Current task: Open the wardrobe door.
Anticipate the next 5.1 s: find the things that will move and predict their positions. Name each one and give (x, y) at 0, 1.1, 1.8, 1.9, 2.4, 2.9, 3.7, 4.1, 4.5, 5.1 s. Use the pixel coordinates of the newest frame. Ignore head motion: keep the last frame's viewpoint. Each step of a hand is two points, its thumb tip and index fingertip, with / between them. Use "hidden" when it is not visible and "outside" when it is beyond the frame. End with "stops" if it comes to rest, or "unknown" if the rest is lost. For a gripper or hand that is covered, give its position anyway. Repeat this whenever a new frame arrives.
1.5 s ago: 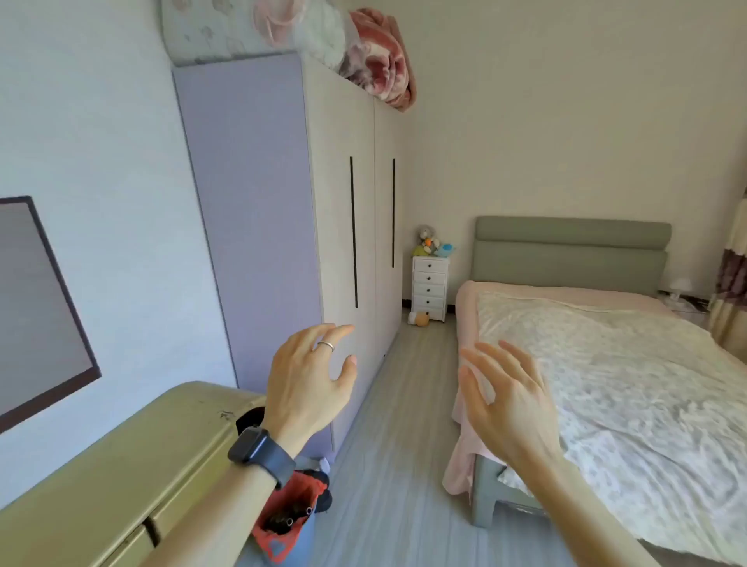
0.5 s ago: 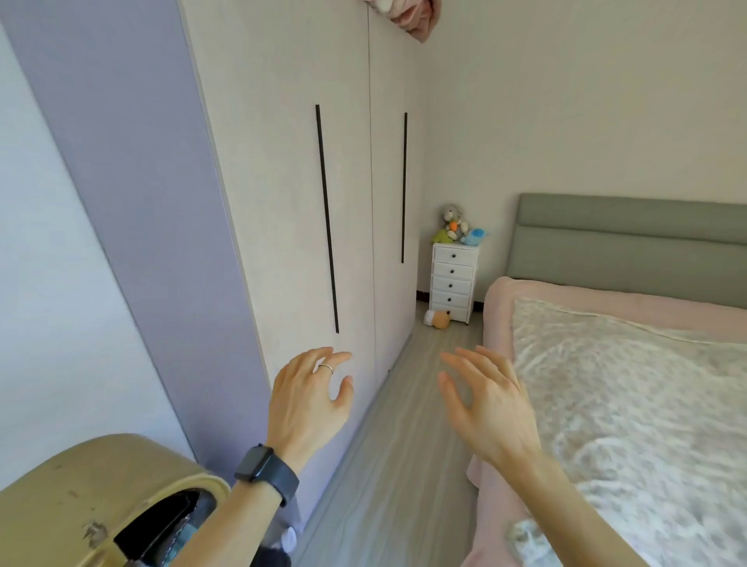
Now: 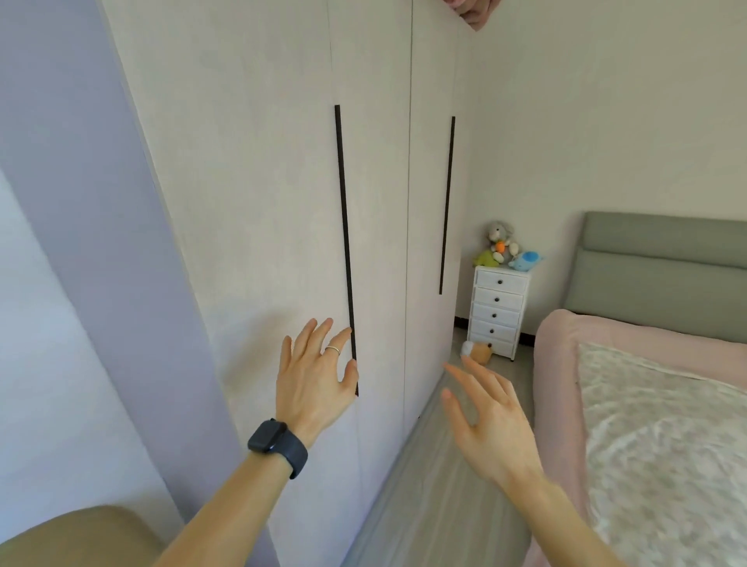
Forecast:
wardrobe door with black handle: (263, 257) (232, 203) (275, 194) (291, 192) (371, 252) (387, 283) (413, 287) stops
plain wardrobe door: (377, 240) (377, 240) (377, 240) (377, 240) (377, 240) (377, 240) (377, 240) (377, 240) (377, 240) (359, 181)
left hand: (349, 362)/(344, 332) (346, 228)/(332, 201) (371, 238)/(360, 203) (386, 241)/(373, 206) (436, 279)/(416, 243) (464, 321)/(455, 306) (429, 358)/(432, 324) (382, 311)/(366, 301) (362, 228)/(338, 217) (354, 225)/(348, 226)
right hand: (447, 394)/(445, 366) (351, 221)/(351, 197) (366, 223)/(361, 197) (377, 232)/(365, 216) (447, 305)/(422, 297) (460, 394)/(414, 330) (422, 382)/(397, 360) (396, 281)/(379, 271) (374, 208)/(371, 181) (376, 221)/(374, 196)

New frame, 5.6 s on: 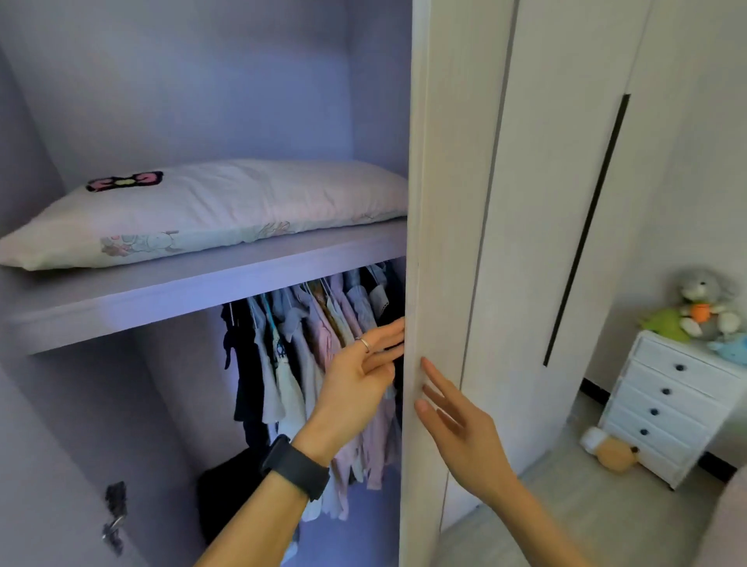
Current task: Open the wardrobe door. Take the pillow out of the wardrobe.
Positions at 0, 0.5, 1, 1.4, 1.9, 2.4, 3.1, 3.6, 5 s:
plain wardrobe door: (447, 269) (511, 304) (562, 294) (563, 276) (505, 183) stops
pale pink pillow with bow: (222, 208) (222, 208) (222, 208) (222, 208) (222, 208) (222, 208) (258, 198) (278, 209) (291, 287)
left hand: (381, 373)/(406, 327) (486, 376)/(533, 341) (612, 404)/(653, 327) (609, 383)/(659, 324) (435, 326)/(443, 290) (284, 202)/(272, 157) (261, 229)/(259, 202) (249, 246)/(242, 218) (163, 320)/(145, 282)
right hand: (418, 404)/(423, 361) (519, 427)/(537, 389) (658, 401)/(673, 365) (675, 388)/(688, 356) (491, 349)/(487, 330) (373, 188)/(371, 160) (360, 216)/(352, 195) (372, 254)/(363, 228) (328, 193)/(340, 197)

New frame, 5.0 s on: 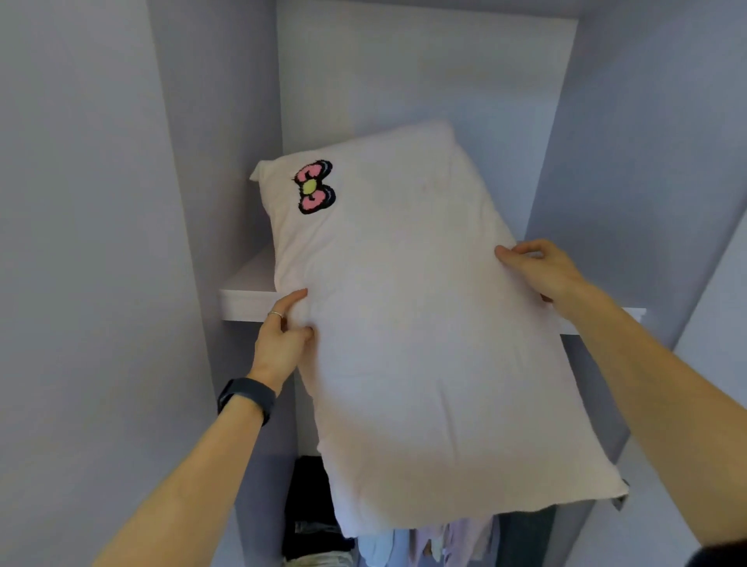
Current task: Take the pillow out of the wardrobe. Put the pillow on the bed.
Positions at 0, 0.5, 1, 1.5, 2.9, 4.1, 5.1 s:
pale pink pillow with bow: (426, 333) (405, 310) outside outside hidden hidden hidden
left hand: (310, 328)/(308, 291) (317, 323)/(293, 286) outside/(328, 530) outside unknown
right hand: (495, 247)/(508, 253) (514, 314)/(516, 297) outside outside unknown

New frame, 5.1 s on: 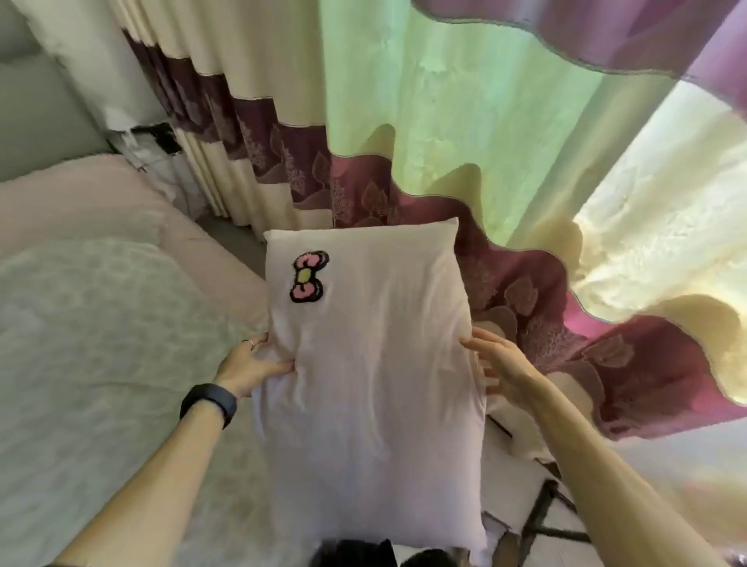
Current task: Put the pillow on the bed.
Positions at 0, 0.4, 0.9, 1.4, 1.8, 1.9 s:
pale pink pillow with bow: (373, 380) (356, 287) (331, 251) (256, 204) (186, 157) (176, 150)
left hand: (304, 362)/(273, 335) (292, 289)/(262, 273) (280, 277)/(245, 277) (206, 219)/(178, 223) (142, 173)/(116, 178) (130, 165)/(104, 170)
right hand: (458, 342)/(458, 327) (405, 254)/(408, 235) (351, 209)/(344, 195) (270, 164)/(270, 157) (207, 127)/(212, 121) (192, 119)/(198, 114)

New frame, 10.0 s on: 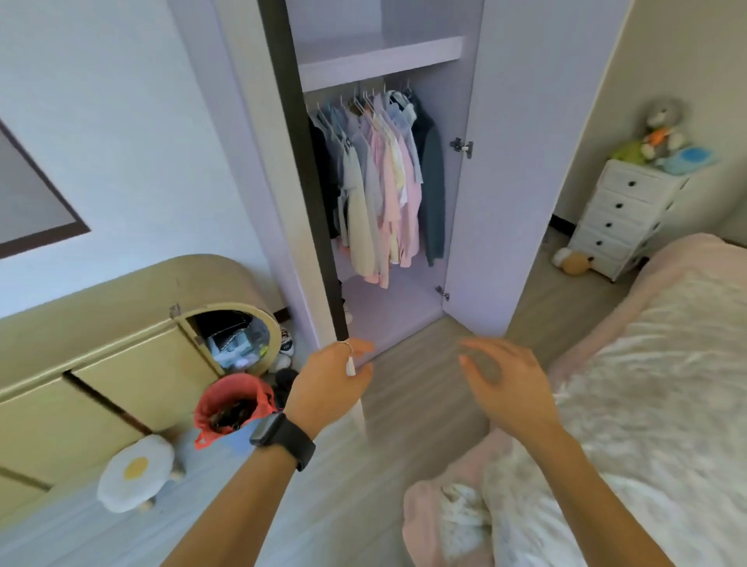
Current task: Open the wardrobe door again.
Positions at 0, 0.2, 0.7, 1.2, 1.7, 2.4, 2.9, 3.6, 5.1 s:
wardrobe door with black handle: (600, 291) (600, 291) (600, 291) (600, 291) (600, 291) (600, 291) (600, 291) outside outside
left hand: (369, 363)/(373, 346) (398, 319)/(405, 309) (475, 276)/(486, 272) (564, 215)/(571, 212) (638, 167)/(647, 165) (623, 105)/(622, 98) (594, 4)/outside outside outside
right hand: (463, 360)/(464, 347) (464, 324)/(465, 316) (510, 291)/(517, 286) (598, 224)/(604, 221) (661, 177)/(664, 175) (661, 115)/(659, 114) (599, 28)/(596, 21) (577, 8)/outside (622, 72)/(614, 37)

